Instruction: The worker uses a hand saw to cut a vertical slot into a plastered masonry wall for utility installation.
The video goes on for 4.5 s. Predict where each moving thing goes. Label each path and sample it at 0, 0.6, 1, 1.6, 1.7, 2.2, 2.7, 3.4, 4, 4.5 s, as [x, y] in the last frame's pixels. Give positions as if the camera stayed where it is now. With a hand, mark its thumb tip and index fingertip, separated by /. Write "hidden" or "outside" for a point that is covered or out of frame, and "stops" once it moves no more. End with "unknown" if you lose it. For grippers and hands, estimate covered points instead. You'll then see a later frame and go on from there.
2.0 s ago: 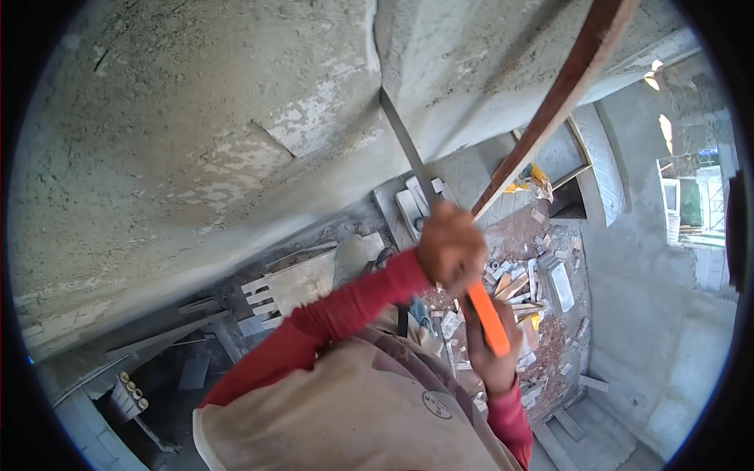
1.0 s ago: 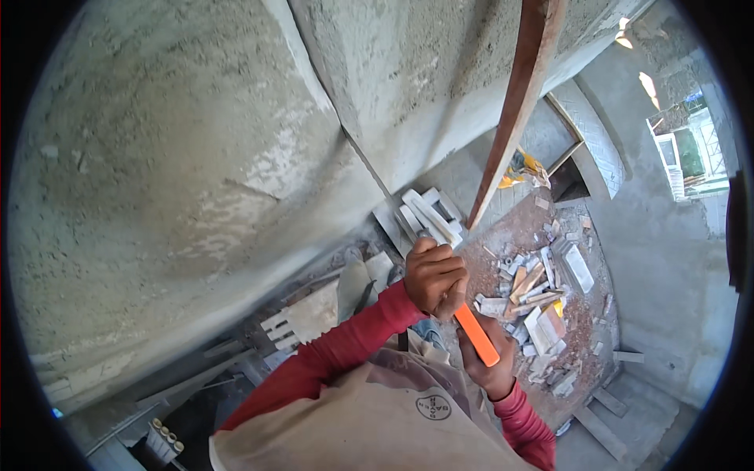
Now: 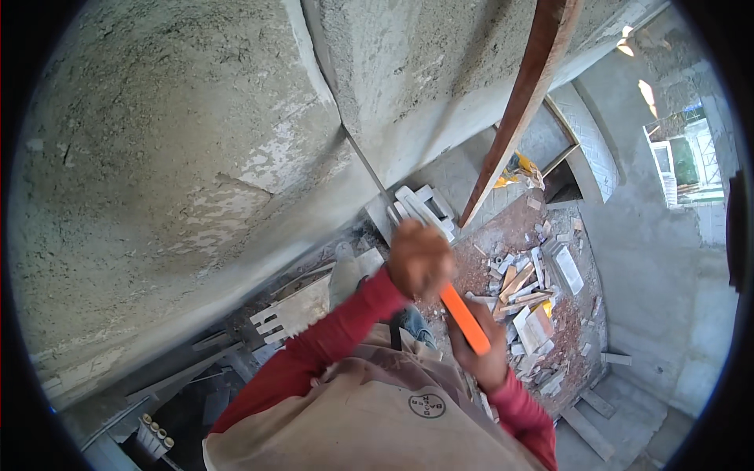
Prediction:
hand saw with orange handle: [418, 245] [380, 179] [396, 208] [390, 186] [390, 207] [391, 211] [403, 223] [406, 219] [395, 195] [393, 202]
left hand: [441, 247]/[434, 249] [391, 166]/[381, 177] [418, 199]/[408, 211] [405, 181]/[393, 178] [418, 206]/[409, 211] [426, 217]/[418, 223] [432, 227]/[422, 230] [432, 220]/[420, 226] [409, 188]/[397, 192] [409, 198]/[400, 204]
right hand: [441, 305]/[446, 285] [406, 242]/[408, 215] [426, 274]/[429, 254] [410, 239]/[412, 220] [425, 273]/[427, 253] [430, 280]/[433, 261] [437, 286]/[437, 268] [435, 279]/[438, 262] [417, 248]/[421, 232] [416, 256]/[418, 240]

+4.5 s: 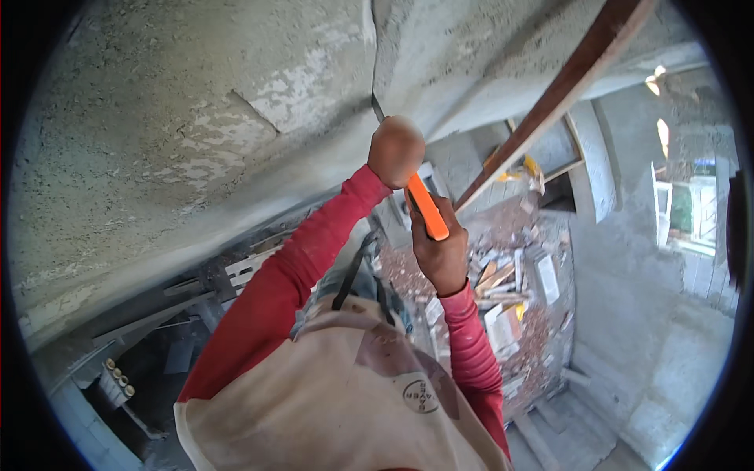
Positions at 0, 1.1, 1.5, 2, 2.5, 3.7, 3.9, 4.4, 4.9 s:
hand saw with orange handle: [406, 166] [431, 224] [427, 221] [431, 227] [425, 215] [410, 197] [407, 207] [417, 233] [412, 215]
left hand: [423, 165]/[411, 169] [452, 224]/[442, 228] [457, 239]/[442, 236] [461, 238]/[443, 246] [454, 237]/[438, 238] [423, 168]/[410, 176] [422, 186]/[411, 192] [434, 200]/[418, 209] [437, 190]/[417, 200]
right hand: [420, 227]/[425, 211] [449, 297]/[456, 275] [448, 294]/[456, 275] [450, 298]/[454, 280] [444, 289]/[451, 272] [432, 264]/[439, 240] [431, 279]/[439, 255] [439, 297]/[450, 273] [438, 276]/[447, 253]

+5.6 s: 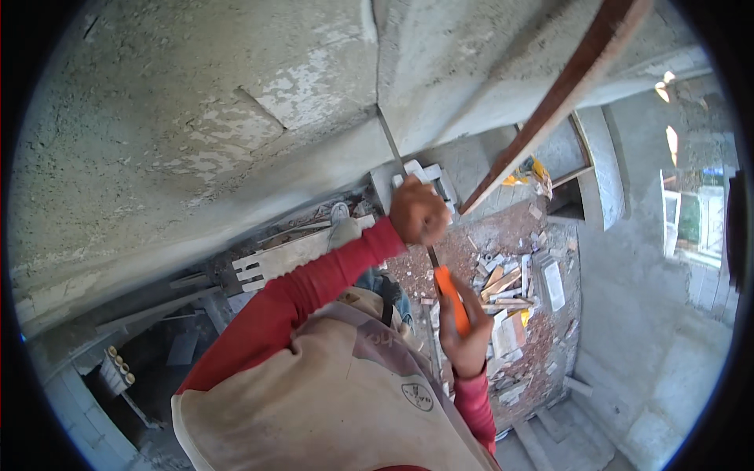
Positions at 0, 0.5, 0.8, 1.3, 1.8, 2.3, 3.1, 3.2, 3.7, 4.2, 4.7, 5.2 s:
hand saw with orange handle: [422, 220] [414, 210] [418, 217] [414, 215] [411, 195] [408, 195] [410, 198] [415, 220] [420, 227] [424, 217] [409, 196] [418, 232]
left hand: [442, 205]/[424, 215] [438, 188]/[422, 199] [438, 204]/[423, 215] [431, 190]/[419, 200] [427, 169]/[412, 180] [426, 176]/[415, 184] [425, 177]/[412, 185] [438, 206]/[424, 213] [426, 196]/[415, 206] [441, 193]/[428, 203] [420, 167]/[408, 177] [436, 211]/[422, 220]
right hand: [444, 289]/[452, 265] [436, 273]/[443, 251] [437, 282]/[445, 259] [437, 268]/[442, 246] [431, 251]/[437, 228] [432, 256]/[438, 234] [427, 254]/[435, 234] [437, 283]/[444, 260] [432, 285]/[441, 263] [453, 284]/[459, 264] [424, 253]/[432, 236] [441, 299]/[448, 279]

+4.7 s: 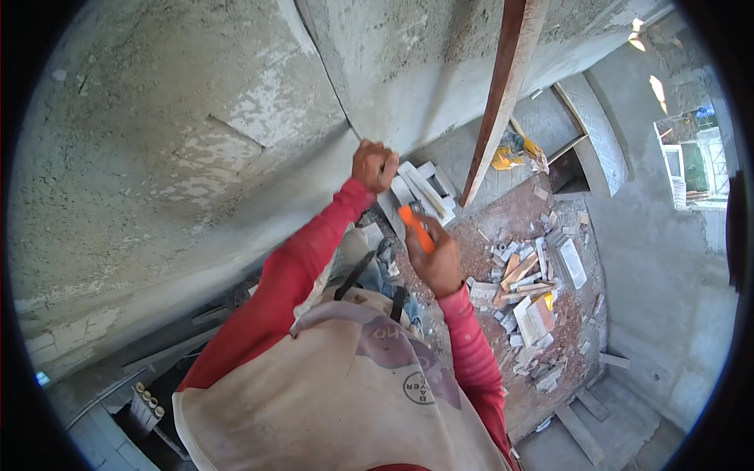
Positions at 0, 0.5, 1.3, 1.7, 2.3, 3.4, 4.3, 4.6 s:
hand saw with orange handle: [390, 188] [403, 221] [391, 206] [399, 204] [392, 186] [395, 190] [397, 206] [391, 193]
left hand: [398, 160]/[389, 172] [420, 199]/[408, 210] [405, 175]/[394, 189] [412, 171]/[396, 184] [412, 157]/[407, 145] [407, 160]/[403, 162] [423, 187]/[413, 186] [413, 170]/[403, 166]
right hand: [412, 240]/[418, 223] [435, 283]/[439, 262] [414, 255]/[424, 234] [422, 253]/[428, 237] [410, 234]/[417, 220] [417, 244]/[424, 230] [427, 259]/[431, 240] [418, 242]/[422, 224]

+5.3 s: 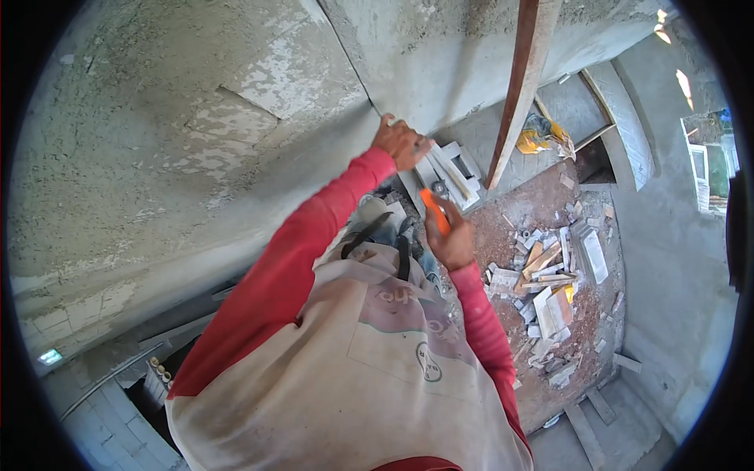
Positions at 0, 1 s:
left hand: [432, 149]/[420, 148] [444, 161]/[434, 158]

